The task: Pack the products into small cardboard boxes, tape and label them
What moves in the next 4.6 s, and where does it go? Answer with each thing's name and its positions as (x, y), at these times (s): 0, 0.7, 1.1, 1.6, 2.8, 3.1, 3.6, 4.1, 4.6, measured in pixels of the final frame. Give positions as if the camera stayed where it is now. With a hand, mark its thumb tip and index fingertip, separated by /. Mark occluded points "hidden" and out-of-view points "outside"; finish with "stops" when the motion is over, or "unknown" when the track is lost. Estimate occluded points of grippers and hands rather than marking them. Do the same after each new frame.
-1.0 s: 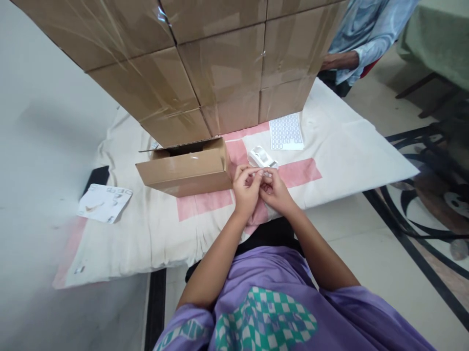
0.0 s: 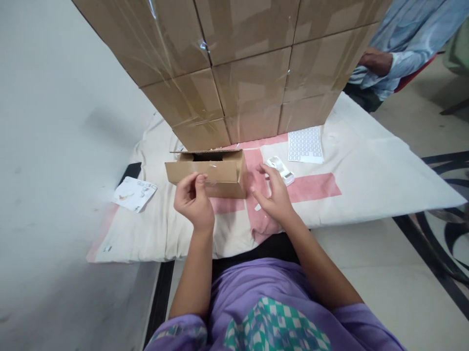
strip of clear tape: (208, 178) (209, 169) (209, 171) (219, 184) (217, 185) (217, 184) (217, 181) (217, 178) hidden
left hand: (201, 175)/(198, 174) (208, 152)/(207, 153) (210, 150)/(208, 151) (216, 161)/(216, 156) (217, 166)/(217, 159) (217, 167)/(218, 158) (219, 164)/(219, 156) (218, 155)/(220, 148) (219, 169)/(222, 161)
right hand: (252, 187)/(257, 163) (233, 170)/(223, 168) stops

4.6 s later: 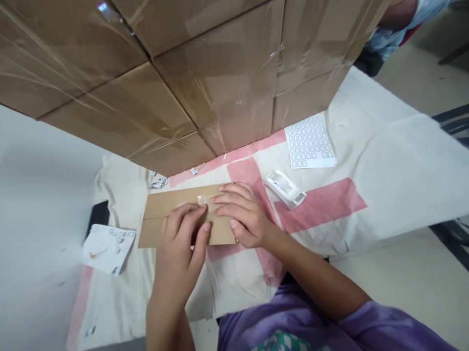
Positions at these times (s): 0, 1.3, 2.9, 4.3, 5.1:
sheet of blue-bordered labels: (310, 142) (305, 142) (287, 137) (301, 137) (301, 137)
left hand: (206, 224)/(209, 209) (219, 228)/(209, 214) (311, 152)/(313, 147) (307, 157)/(314, 158) (313, 157)/(313, 158)
right hand: (229, 224)/(213, 218) (313, 161)/(323, 146) unknown

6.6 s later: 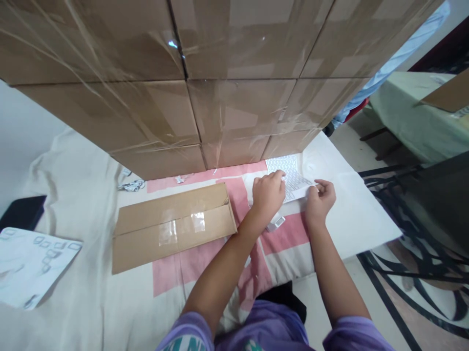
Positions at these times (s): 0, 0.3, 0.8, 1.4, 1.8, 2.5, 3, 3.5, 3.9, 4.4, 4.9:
small cardboard box: (174, 226) (174, 226) (174, 226) (174, 226) (174, 226) (185, 219) (185, 221) stops
small label sticker: hidden hidden hidden (290, 192) (297, 200) (240, 211) (239, 205) (238, 209) (233, 216) (235, 214) (244, 214)
left hand: (280, 181)/(286, 177) (279, 183)/(283, 178) (283, 183)/(287, 181) (286, 190)/(289, 184) (299, 224)/(301, 216) (138, 250)/(149, 220) stops
right hand: (311, 190)/(313, 182) (299, 188)/(301, 180) (278, 192)/(276, 179) (292, 195)/(287, 192) (301, 202)/(300, 203) (245, 212)/(241, 210) (246, 212)/(239, 206) (243, 214)/(236, 209) (238, 222)/(232, 218) (244, 219)/(238, 216) (245, 217)/(243, 216)

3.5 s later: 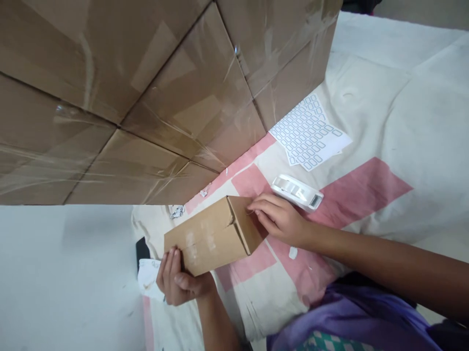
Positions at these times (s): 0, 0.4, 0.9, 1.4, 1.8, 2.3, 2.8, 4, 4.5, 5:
small label sticker: (249, 210) (248, 218) (249, 216) (257, 213) (252, 212) hidden hidden (251, 222) hidden hidden
right hand: (258, 211)/(246, 212) (258, 221)/(247, 221) (262, 216)/(251, 218) (261, 214)/(255, 217) (259, 215)/(249, 216) (256, 222)/(250, 225) (257, 222)/(251, 227) (258, 224)/(255, 230) (258, 223)/(254, 227) (256, 226)/(252, 229)

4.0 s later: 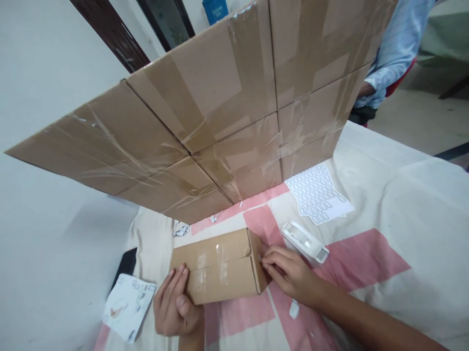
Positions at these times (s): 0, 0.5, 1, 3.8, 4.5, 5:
left hand: (178, 297)/(187, 269) (179, 296)/(188, 269) (178, 298)/(188, 270) (192, 276)/(197, 277) unknown

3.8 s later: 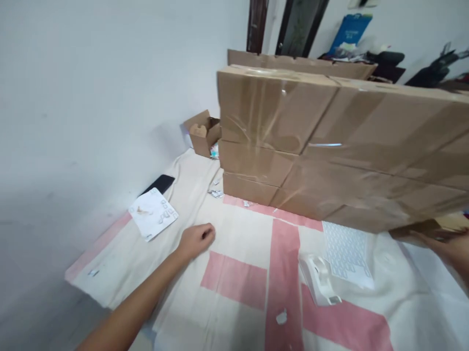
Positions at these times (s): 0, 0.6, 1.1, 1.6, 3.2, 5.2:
small cardboard box: (204, 133) (204, 133) (206, 134) (207, 133) (165, 224) outside
purple tissue pack: hidden hidden (188, 134) (187, 137) (104, 261) outside

